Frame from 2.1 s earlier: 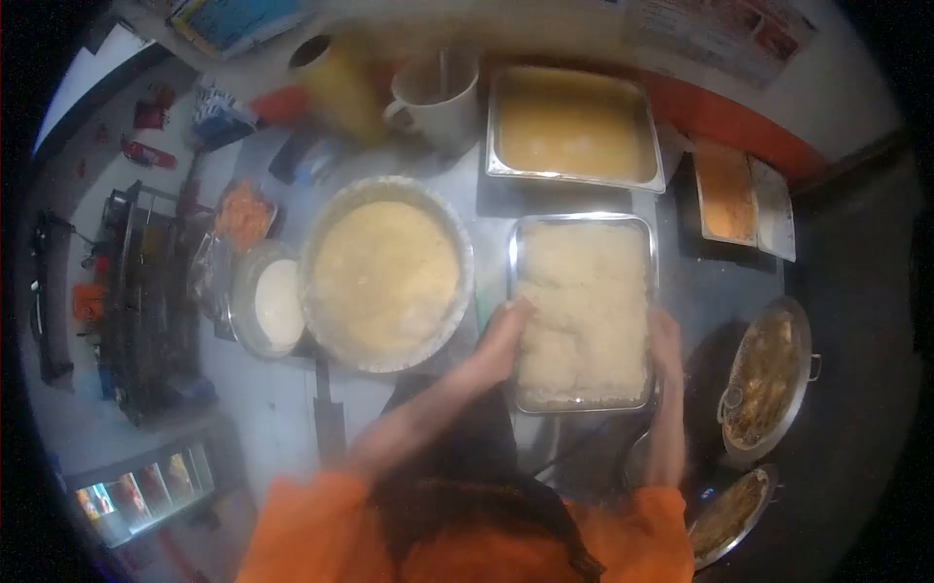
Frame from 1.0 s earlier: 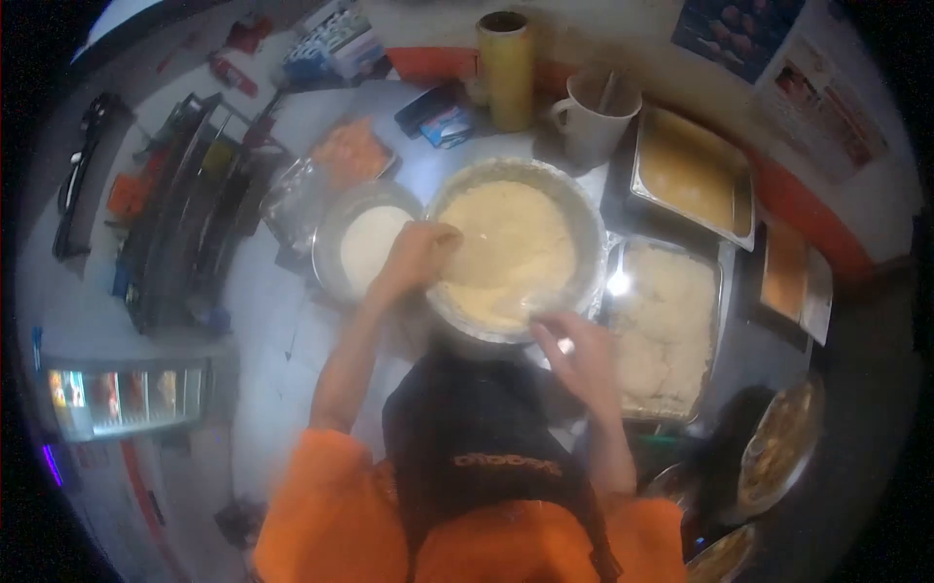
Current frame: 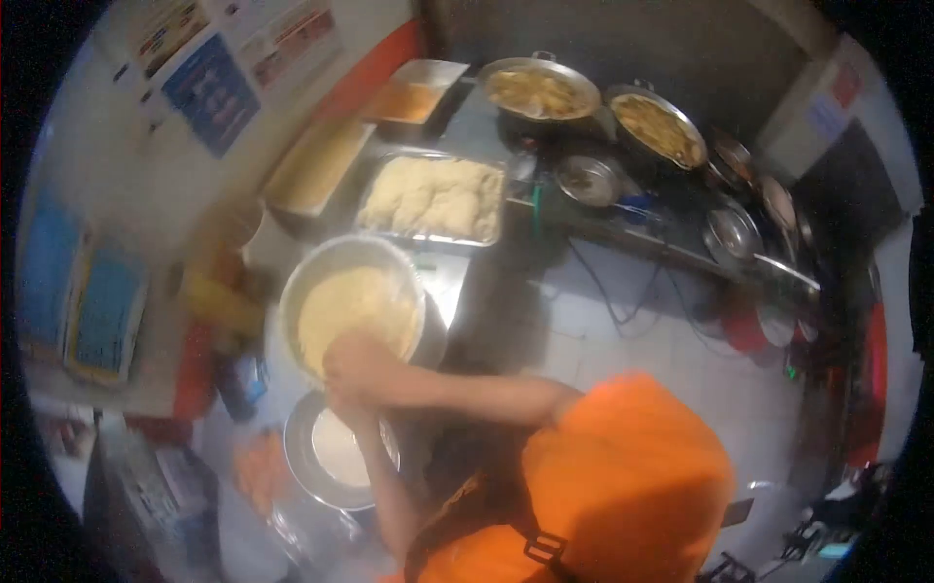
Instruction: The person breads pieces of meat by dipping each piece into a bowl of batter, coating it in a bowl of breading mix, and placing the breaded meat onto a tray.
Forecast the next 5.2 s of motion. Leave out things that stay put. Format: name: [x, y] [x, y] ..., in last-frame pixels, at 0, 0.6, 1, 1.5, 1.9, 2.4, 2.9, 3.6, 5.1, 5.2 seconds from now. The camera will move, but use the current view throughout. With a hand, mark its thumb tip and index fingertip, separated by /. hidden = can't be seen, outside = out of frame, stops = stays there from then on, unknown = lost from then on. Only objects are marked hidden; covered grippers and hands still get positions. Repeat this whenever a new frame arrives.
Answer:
piece of meat: hidden hidden hidden hidden hidden hidden hidden [286, 468] [347, 451] [351, 449]
left hand: [359, 376]/[343, 366] [312, 359]/[317, 337] [291, 347]/[297, 320] [348, 340]/[327, 327] [339, 326]/[334, 322] [359, 319]/[328, 320] [347, 321]/[337, 325] [283, 452]/[280, 447] [355, 444]/[357, 439] [355, 450]/[356, 441]
right hand: [343, 379]/[347, 371] [334, 373]/[333, 358] [344, 381]/[328, 360] [391, 281]/[389, 281] [355, 317]/[347, 312] [344, 302]/[333, 306] [349, 319]/[339, 304] [352, 291]/[345, 271] [346, 336]/[304, 334] [359, 339]/[321, 345]

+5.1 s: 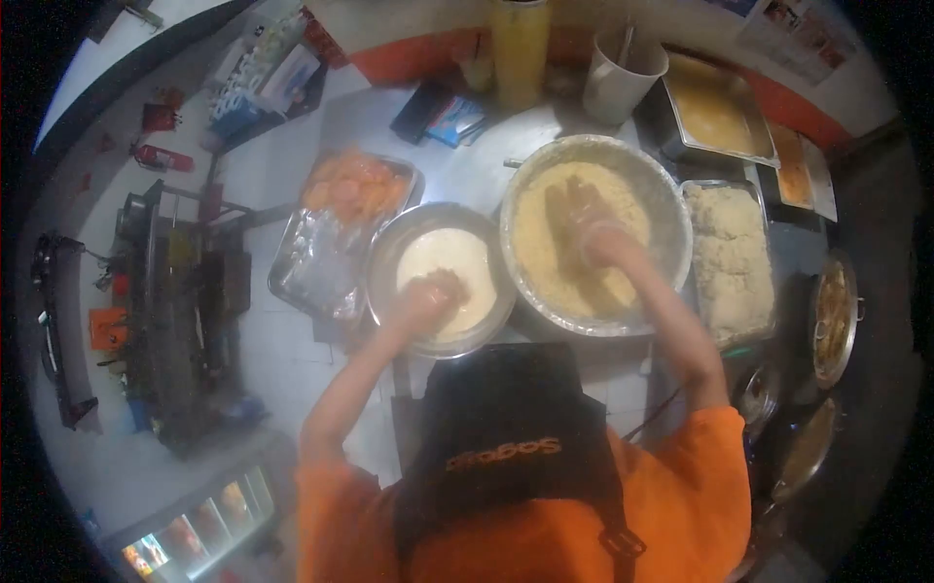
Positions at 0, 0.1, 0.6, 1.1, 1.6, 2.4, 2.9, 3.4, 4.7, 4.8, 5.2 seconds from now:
piece of meat: [445, 291] [449, 296] [436, 277] [428, 278] [575, 224] hidden hidden hidden [623, 228] [634, 225] [719, 254]
left hand: [457, 297]/[463, 294] [450, 301]/[460, 295] [449, 279]/[443, 272] [420, 271]/[414, 263] [557, 230]/[549, 236] [550, 219]/[560, 190] [533, 226]/[539, 182] [538, 227]/[547, 196] [525, 247]/[548, 207] [530, 245]/[543, 202] [425, 238]/[425, 193]
right hand: [581, 244]/[559, 188] [582, 258]/[553, 210] [559, 244]/[540, 208] [584, 243]/[571, 210] [625, 249]/[632, 237] [580, 255]/[589, 243] [582, 220]/[610, 208] [595, 257]/[609, 231] [607, 218]/[619, 217] [617, 215]/[627, 213] [741, 255]/[742, 251]

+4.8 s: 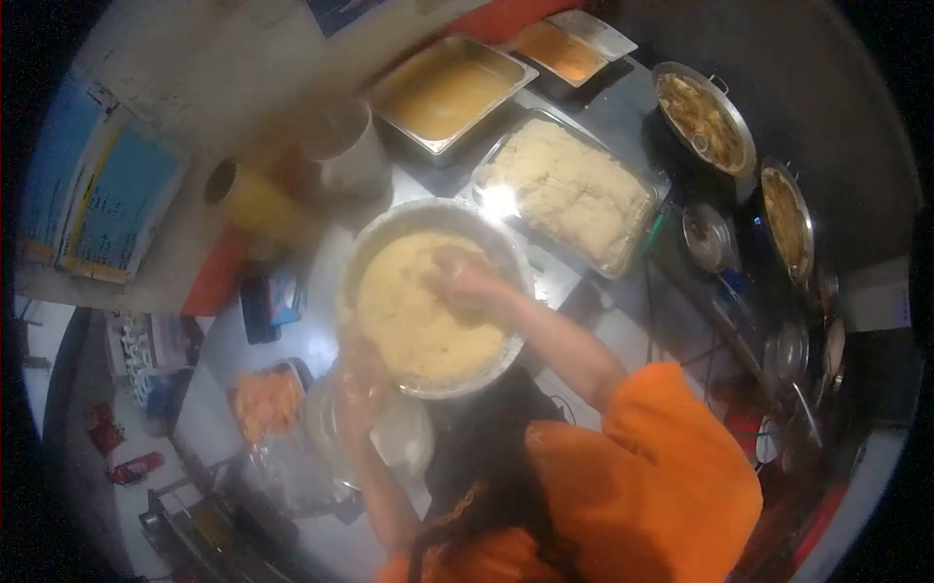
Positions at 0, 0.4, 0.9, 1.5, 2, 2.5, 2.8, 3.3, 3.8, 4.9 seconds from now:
piece of meat: [441, 273] [533, 214] [572, 191] hidden hidden hidden hidden hidden hidden hidden
piece of meat: hidden hidden hidden [258, 424] [284, 447] [373, 444] [363, 431] [347, 438] [368, 371] [407, 319]
left hand: [378, 370]/[359, 333] [318, 425]/[288, 399] [269, 499]/[244, 483] [267, 419]/[254, 415] [282, 453]/[276, 441] [376, 445]/[374, 436] [366, 428]/[360, 426] [342, 450]/[340, 447] [358, 372]/[347, 367] [411, 352]/[402, 328]
right hand: [420, 281]/[436, 261] [552, 193]/[558, 181] [567, 178]/[588, 153] [538, 201]/[547, 172] [427, 286]/[417, 270] [398, 316]/[385, 302] [416, 345]/[370, 322] [421, 353]/[378, 313] [462, 327]/[452, 315] [414, 318]/[414, 310]

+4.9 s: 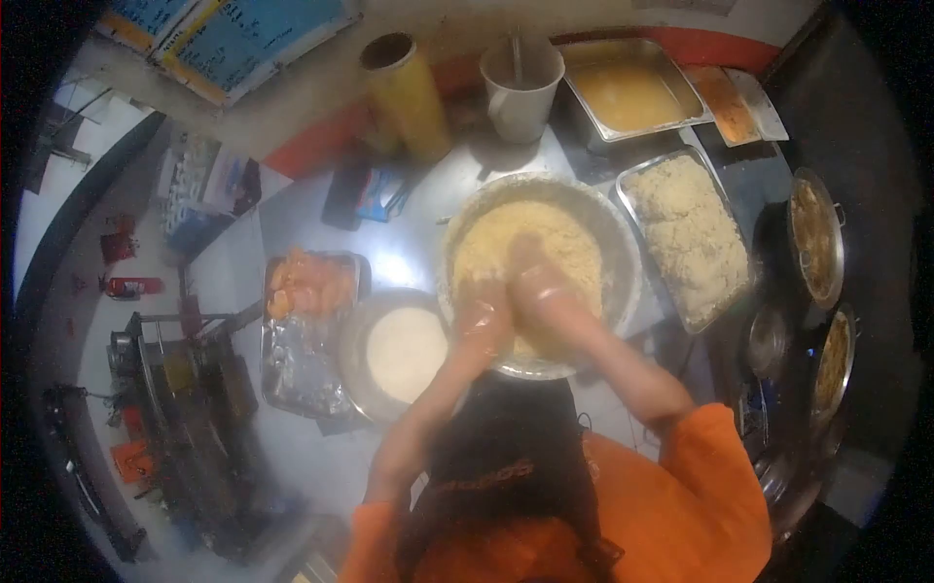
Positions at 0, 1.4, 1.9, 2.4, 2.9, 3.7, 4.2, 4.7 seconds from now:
left hand: [494, 309]/[497, 283] [471, 289]/[470, 272] [474, 296]/[478, 267] [481, 288]/[485, 272] [471, 278]/[474, 267] [468, 289]/[480, 267] [472, 286]/[476, 268] [470, 283]/[471, 267]
right hand: [516, 279]/[519, 272] [535, 314]/[551, 306] [537, 260]/[540, 238] [538, 255]/[554, 238] [535, 242]/[558, 235] [544, 307]/[557, 286] [546, 283]/[557, 279] [537, 235]/[547, 238]

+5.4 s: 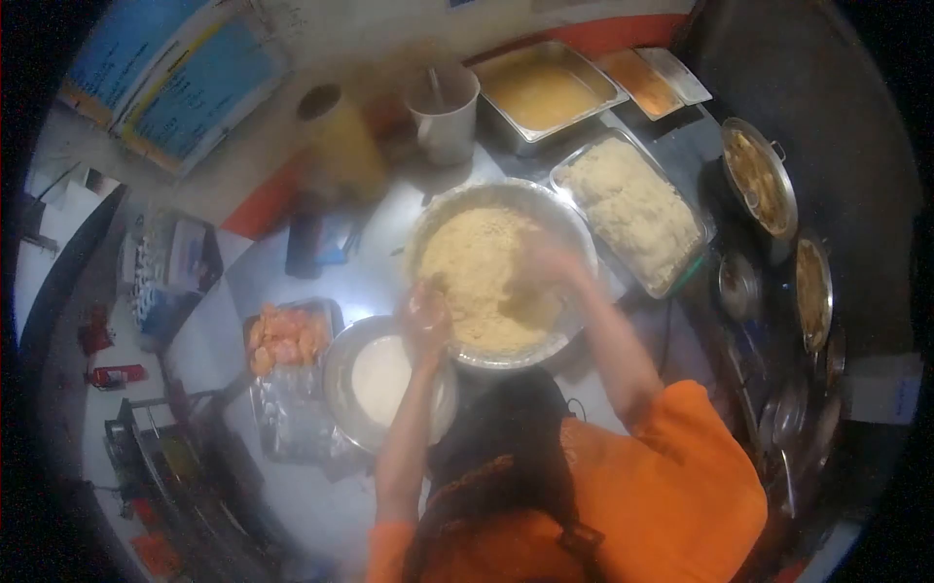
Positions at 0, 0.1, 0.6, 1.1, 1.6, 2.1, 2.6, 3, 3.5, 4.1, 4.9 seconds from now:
piece of meat: hidden hidden hidden hidden [481, 263] [630, 244] [635, 243] hidden hidden hidden hidden
left hand: [436, 300]/[424, 286] [437, 301]/[426, 284] [446, 298]/[433, 280] [446, 293]/[437, 274] [439, 290]/[440, 273] [374, 309]/[362, 285] [314, 329]/[309, 307] [331, 344]/[316, 324] [339, 350]/[326, 327] [409, 336]/[388, 309] [428, 323]/[404, 291]
right hand: [509, 280]/[512, 251] [517, 301]/[524, 280] [493, 307]/[506, 287] [502, 264]/[512, 231] [495, 243]/[513, 232] [658, 244]/[657, 229] [683, 258]/[686, 255] [673, 246]/[687, 250] [680, 282]/[681, 282] [688, 273]/[688, 272] [689, 171]/[687, 170]

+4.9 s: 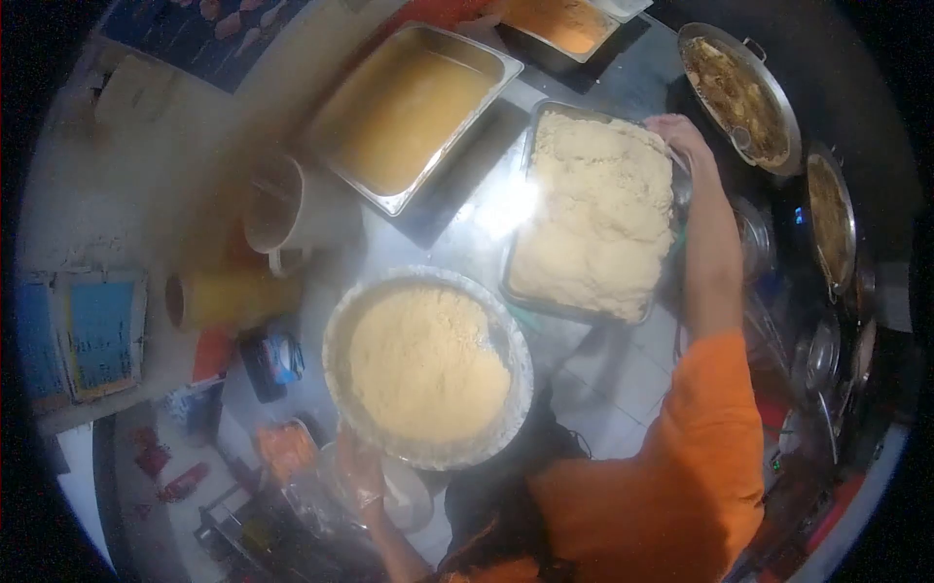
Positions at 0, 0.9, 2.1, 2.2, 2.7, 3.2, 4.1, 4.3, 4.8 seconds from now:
metal tray of breaded meat: [594, 214] [558, 231] [414, 504] stops
piece of meat: hidden hidden [275, 503] [290, 503] [327, 528] [332, 523] [323, 549] [330, 555] [335, 552]
left hand: [373, 447]/[342, 423] [323, 511]/[296, 497] [273, 513]/[272, 504] [288, 514]/[284, 503] [328, 534]/[317, 520] [332, 522]/[329, 508] [322, 543]/[324, 531] [337, 547]/[334, 538] [341, 543]/[336, 531]
right hand: [647, 128]/[645, 124] [527, 113]/[529, 102] [449, 511]/[441, 490] [375, 521]/[358, 497] [322, 533]/[315, 525] [324, 532]/[319, 521] [326, 552]/[305, 542] [334, 556]/[313, 546] [333, 556]/[322, 547]

